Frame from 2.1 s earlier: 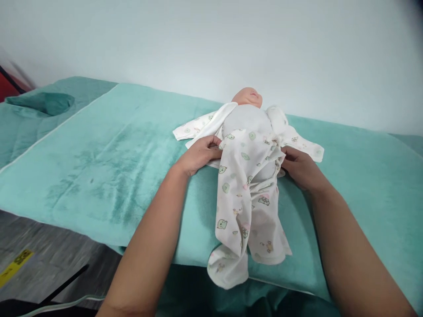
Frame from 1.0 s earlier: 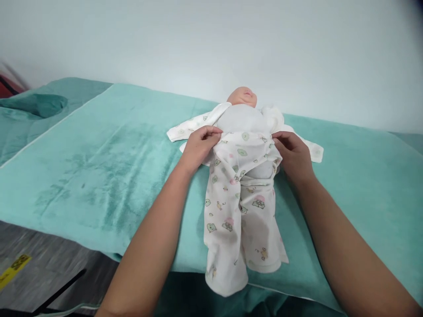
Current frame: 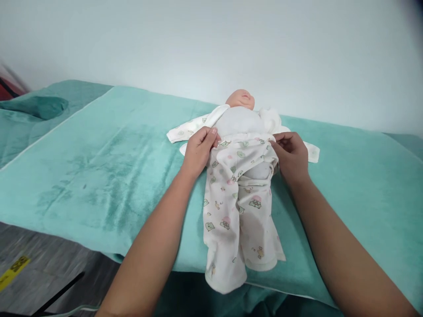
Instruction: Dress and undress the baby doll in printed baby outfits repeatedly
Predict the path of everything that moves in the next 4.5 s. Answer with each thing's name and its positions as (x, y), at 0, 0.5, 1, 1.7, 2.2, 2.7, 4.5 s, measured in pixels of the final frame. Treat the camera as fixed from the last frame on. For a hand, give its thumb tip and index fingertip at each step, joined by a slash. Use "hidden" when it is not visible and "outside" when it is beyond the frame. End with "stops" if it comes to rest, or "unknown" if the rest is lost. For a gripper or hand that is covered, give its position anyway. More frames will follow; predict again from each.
white printed baby pants: (239, 203) (239, 202) (238, 193) (240, 190) (243, 190) (246, 193) (246, 193)
baby doll: (241, 108) (241, 108) (241, 108) (241, 108) (246, 101) stops
left hand: (216, 130)/(219, 143) (227, 143)/(221, 143) (219, 117)/(215, 119) (218, 140)/(219, 135) (219, 148)/(221, 143) (225, 151)/(226, 147) (233, 146)/(232, 139)
right hand: (269, 142)/(274, 142) (268, 143)/(268, 142) (261, 123)/(262, 125) (264, 132)/(264, 134) (263, 148)/(259, 145) (261, 145)/(255, 142) (256, 149)/(253, 147)

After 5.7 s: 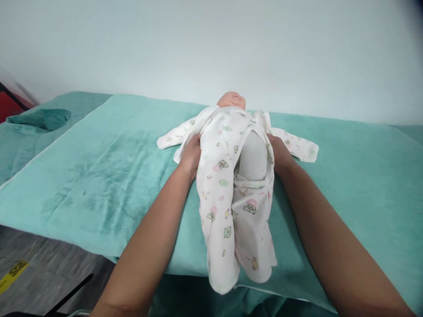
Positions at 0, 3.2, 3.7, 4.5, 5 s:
white printed baby pants: (235, 191) (237, 201) (237, 201) (235, 199) (235, 196)
right hand: (249, 144)/(247, 146) (282, 263)/(273, 243) (292, 251)/(280, 233) (227, 119)/(233, 119) (228, 113)/(234, 115)

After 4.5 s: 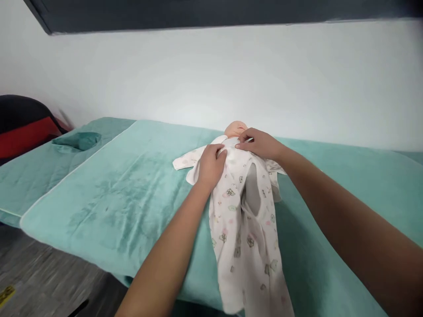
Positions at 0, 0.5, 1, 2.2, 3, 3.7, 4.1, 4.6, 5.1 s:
white printed baby pants: (245, 222) (245, 218) (243, 213) (244, 224) stops
white printed baby shirt: (198, 161) (198, 161) (198, 161) (276, 176) (243, 166) stops
left hand: (223, 152)/(225, 149) (219, 153)/(220, 153) (212, 153)/(214, 153) (212, 187)/(211, 181) (229, 178)/(233, 177) (231, 142)/(229, 143) (235, 132)/(238, 128) (238, 134)/(239, 138) (240, 135)/(240, 139)
right hand: (237, 145)/(242, 146) (238, 139)/(242, 142) (270, 185)/(268, 179) (272, 217)/(266, 214) (283, 187)/(291, 190) (245, 134)/(256, 147) (251, 139)/(252, 144) (249, 136)/(247, 138) (247, 138)/(243, 139)

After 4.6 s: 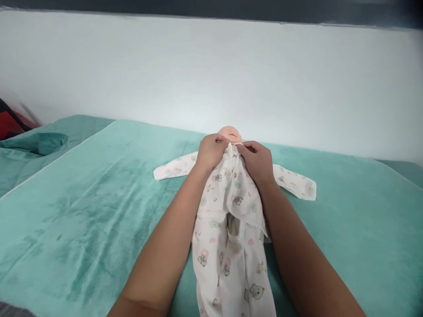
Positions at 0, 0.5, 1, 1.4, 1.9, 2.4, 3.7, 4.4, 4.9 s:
left hand: (227, 144)/(228, 148) (229, 146)/(230, 150) (236, 142)/(227, 153) (230, 148)/(226, 155) (227, 150)/(229, 149) (233, 159)/(230, 163) (235, 156)/(232, 158) (232, 156)/(230, 152) (231, 180)/(231, 182)
right hand: (239, 146)/(237, 149) (237, 149)/(233, 149) (236, 149)/(231, 148) (232, 157)/(226, 160) (238, 163)/(239, 160) (239, 161)/(239, 163) (240, 160)/(236, 160) (237, 166)/(234, 167) (231, 190)/(242, 194)

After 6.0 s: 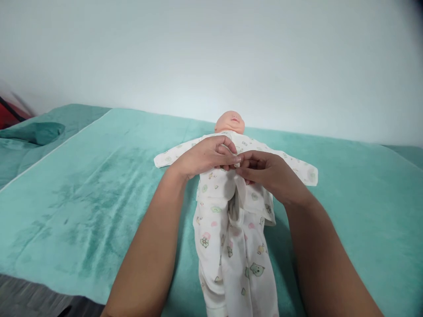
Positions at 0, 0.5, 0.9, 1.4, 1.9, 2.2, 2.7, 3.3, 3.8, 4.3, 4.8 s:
white printed baby pants: (233, 245) (233, 245) (233, 245) (233, 245) (233, 244) (234, 246) (233, 237) (223, 245) (225, 244) (228, 253) (237, 265)
left hand: (244, 162)/(237, 158) (236, 166)/(237, 156) (239, 160)/(236, 156) (200, 208)/(210, 200) (194, 213)/(199, 210) (194, 225)/(199, 220) (219, 313)/(216, 288) outside/(192, 311) outside outside (197, 226)/(192, 208)
right hand: (237, 170)/(234, 165) (232, 173)/(232, 160) (236, 167)/(235, 159) (239, 206)/(238, 199) (234, 206)/(228, 205) (237, 284)/(226, 276) (246, 315)/(234, 301) outside outside outside (291, 228)/(286, 210)

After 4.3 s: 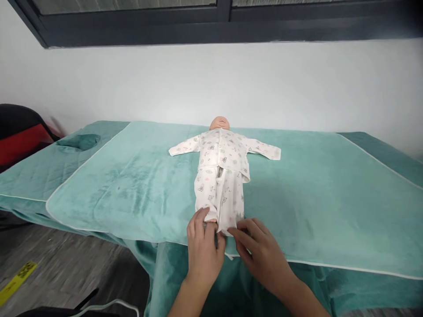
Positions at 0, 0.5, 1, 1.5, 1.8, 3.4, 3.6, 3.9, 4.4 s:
left hand: (215, 233)/(219, 230) (199, 176)/(196, 169) (206, 153)/(202, 149) (173, 151)/(173, 141) (173, 152)/(169, 142) unknown
right hand: (240, 239)/(228, 232) (250, 171)/(251, 166) (240, 146)/(240, 146) (263, 155)/(264, 150) (264, 156)/(263, 152) unknown

